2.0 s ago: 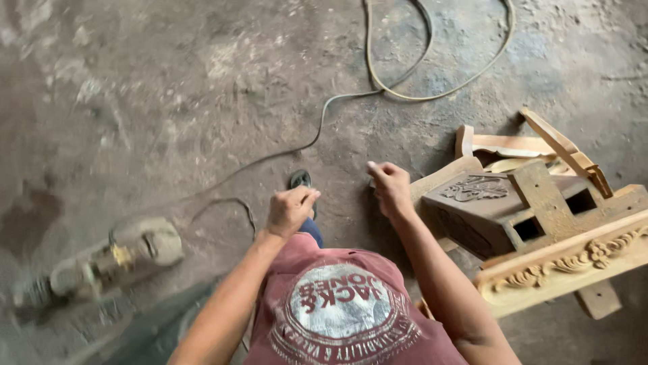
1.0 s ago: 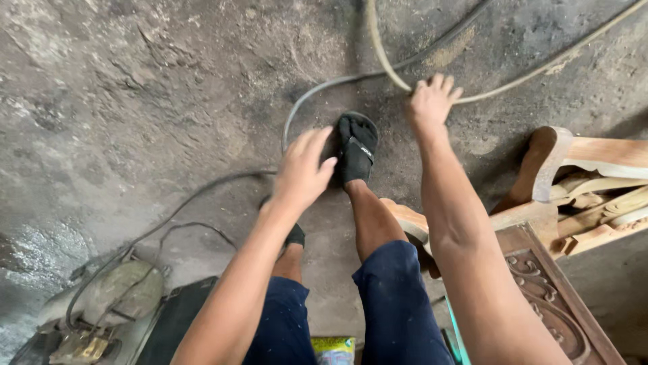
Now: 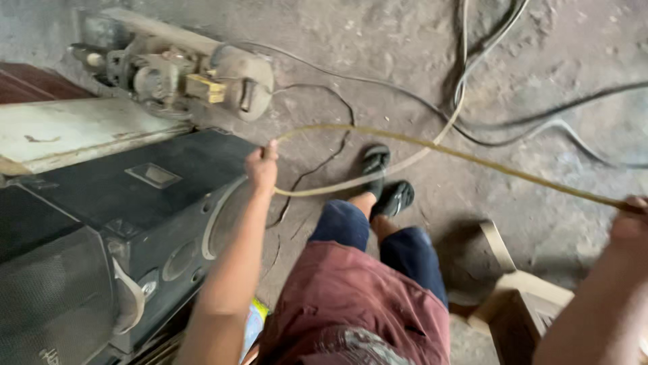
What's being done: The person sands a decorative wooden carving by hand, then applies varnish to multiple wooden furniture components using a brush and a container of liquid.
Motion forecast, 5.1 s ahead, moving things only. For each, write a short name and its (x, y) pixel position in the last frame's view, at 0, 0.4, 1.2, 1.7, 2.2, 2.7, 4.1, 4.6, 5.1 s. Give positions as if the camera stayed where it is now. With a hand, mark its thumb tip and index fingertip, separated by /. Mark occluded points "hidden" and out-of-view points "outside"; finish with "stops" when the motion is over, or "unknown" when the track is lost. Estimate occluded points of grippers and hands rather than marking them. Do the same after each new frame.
long yellowish air hose: (390, 136) (348, 187) (281, 236) (303, 344) outside outside outside outside outside
left hand: (278, 143)/(273, 161) (279, 141)/(274, 137) (227, 83)/(224, 73) (339, 291)/(356, 285) outside outside outside outside outside
right hand: outside/(638, 212) (538, 264)/(534, 253) outside outside outside outside outside outside outside

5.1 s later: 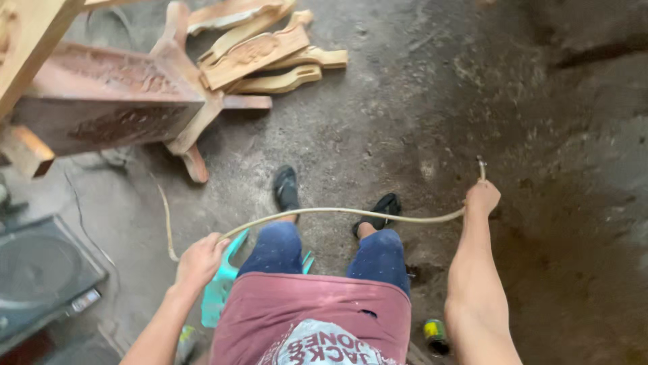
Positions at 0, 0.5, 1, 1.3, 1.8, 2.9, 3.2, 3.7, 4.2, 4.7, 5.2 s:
long yellowish air hose: (304, 211) (186, 240) (196, 295) (123, 252) (215, 183) (251, 139) (216, 172) (123, 122) (177, 110) (275, 108) (3, 255)
long pale board with floral carving: (30, 43) (30, 43) (30, 43) (30, 43) (30, 43) (30, 43) (30, 43) (82, 135) (85, 122) (79, 120) (112, 108)
left hand: (227, 239)/(220, 240) (169, 309)/(176, 308) (268, 330)/(279, 338) (195, 302)/(207, 306) (187, 228)/(184, 225) (171, 178)/(146, 166) (151, 135)/(87, 106) (127, 153)/(60, 130) (116, 168)/(64, 132) (111, 167)/(61, 132) (78, 124)/(58, 114)
right hand: (476, 181)/(472, 180) (306, 135)/(304, 140) (128, 111)/(123, 111) (132, 88)/(136, 83) (282, 67)/(284, 66) outside (151, 20)/(139, 14) (89, 147)/(71, 141) (169, 82)/(184, 71) (328, 131)/(339, 138) outside/(1, 229)

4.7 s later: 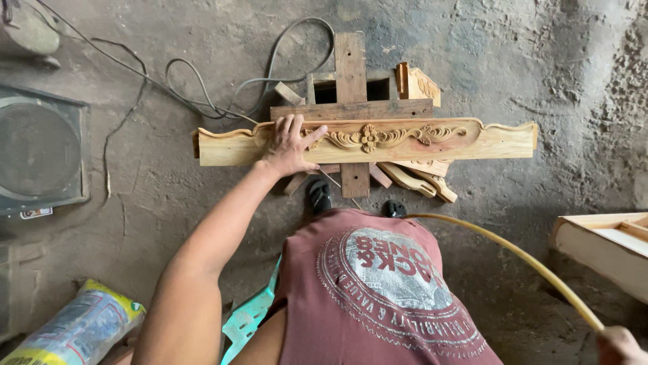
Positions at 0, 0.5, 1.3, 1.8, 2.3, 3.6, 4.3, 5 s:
long yellowish air hose: (491, 236) (370, 235) (362, 222) (362, 201) (449, 209) (406, 191) (501, 200) (486, 242)
long pale board with floral carving: (367, 142) (365, 145) (361, 145) (359, 135) (371, 119) (405, 120) (412, 121) (402, 126)
left hand: (317, 169)/(327, 128) (324, 126)/(311, 105) (317, 116)/(313, 116) (309, 117)/(303, 107) (318, 154)/(303, 122) (377, 152)/(379, 111) (384, 161)/(384, 116) (363, 160)/(360, 130)
right hand: (561, 288)/(553, 292) (398, 220)/(397, 220) (289, 177)/(281, 180) (398, 193)/(389, 197) (532, 188)/(512, 185) (442, 181)/(437, 171) (571, 155)/(564, 140) (497, 171)/(495, 164)

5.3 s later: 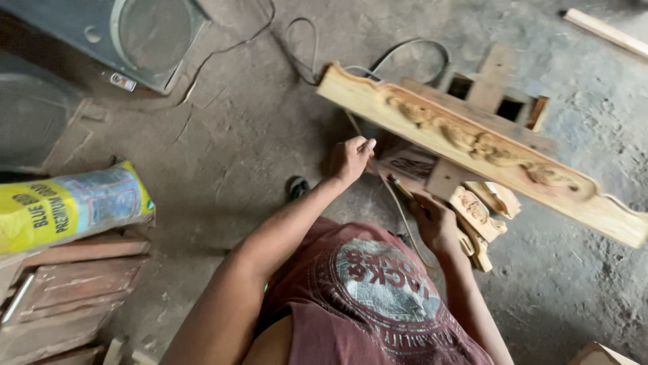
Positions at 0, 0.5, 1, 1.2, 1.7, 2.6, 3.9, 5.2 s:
long yellowish air hose: (402, 218) (349, 143) (333, 177) (331, 110) (324, 102) (242, 55) (279, 25) (279, 15)
long pale board with floral carving: (476, 150) (476, 150) (476, 150) (476, 150) (476, 150) (476, 150) (476, 150) (359, 84)
left hand: (373, 146)/(369, 144) (284, 143)/(276, 149) (184, 116)/(186, 116) (199, 84)/(201, 83) (231, 39)/(228, 43) outside outside (284, 56)/(304, 65)
right hand: (418, 203)/(419, 194) (351, 188)/(343, 192) (345, 156)/(352, 158) (323, 109)/(326, 111) (255, 32)/(257, 35) outside outside (238, 170)/(245, 174)

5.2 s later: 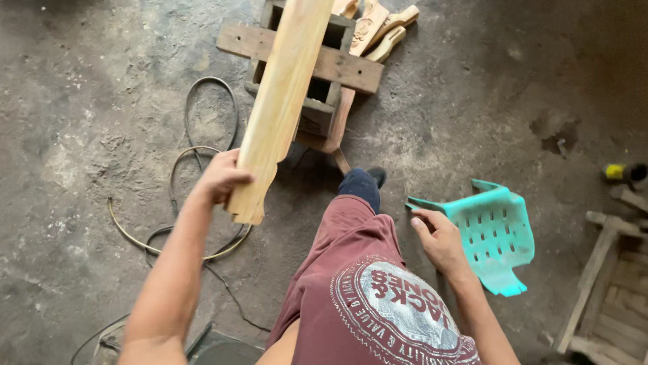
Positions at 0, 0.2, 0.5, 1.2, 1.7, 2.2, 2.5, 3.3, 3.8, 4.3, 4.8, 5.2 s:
long pale board with floral carving: (289, 66) (257, 99) (262, 103) (265, 60) (284, 27) stops
long golden board with floral carving: hidden (270, 11) (270, 11) (270, 11) (270, 11) (270, 11) (270, 11) (267, 42) outside outside outside outside
left hand: (257, 181)/(259, 155) (228, 202)/(232, 189) (245, 185)/(212, 176) (305, 81)/(249, 66) (348, 33)/(318, 31) outside (334, 31)/(301, 25) (373, 11)/(360, 18) (340, 2)/outside outside outside (464, 63)/(450, 68)
right hand: (415, 220)/(416, 211) (417, 203)/(417, 193) (409, 163)/(407, 154) (467, 14)/(459, 10) outside outside outside (305, 4)/outside outside outside outside outside

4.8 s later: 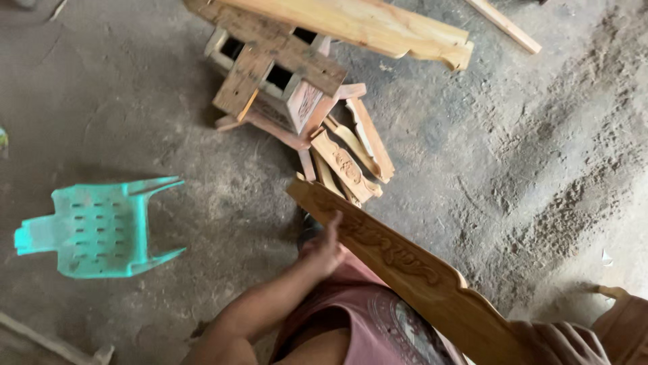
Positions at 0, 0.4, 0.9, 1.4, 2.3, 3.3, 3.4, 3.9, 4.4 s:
long golden board with floral carving: (400, 264) (266, 199) (188, 36) (210, 20) (202, 39) hidden hidden hidden hidden
left hand: (344, 217)/(351, 219) (243, 169)/(247, 165) (200, 30)/(202, 41) (231, 53)/(215, 3) (136, 175)/(146, 177) outside outside outside outside
right hand: (519, 348)/(516, 316) (464, 291)/(464, 241) (385, 137)/(379, 143) (391, 108)/(402, 117) (148, 155)/(146, 129) outside/(255, 358) outside outside outside

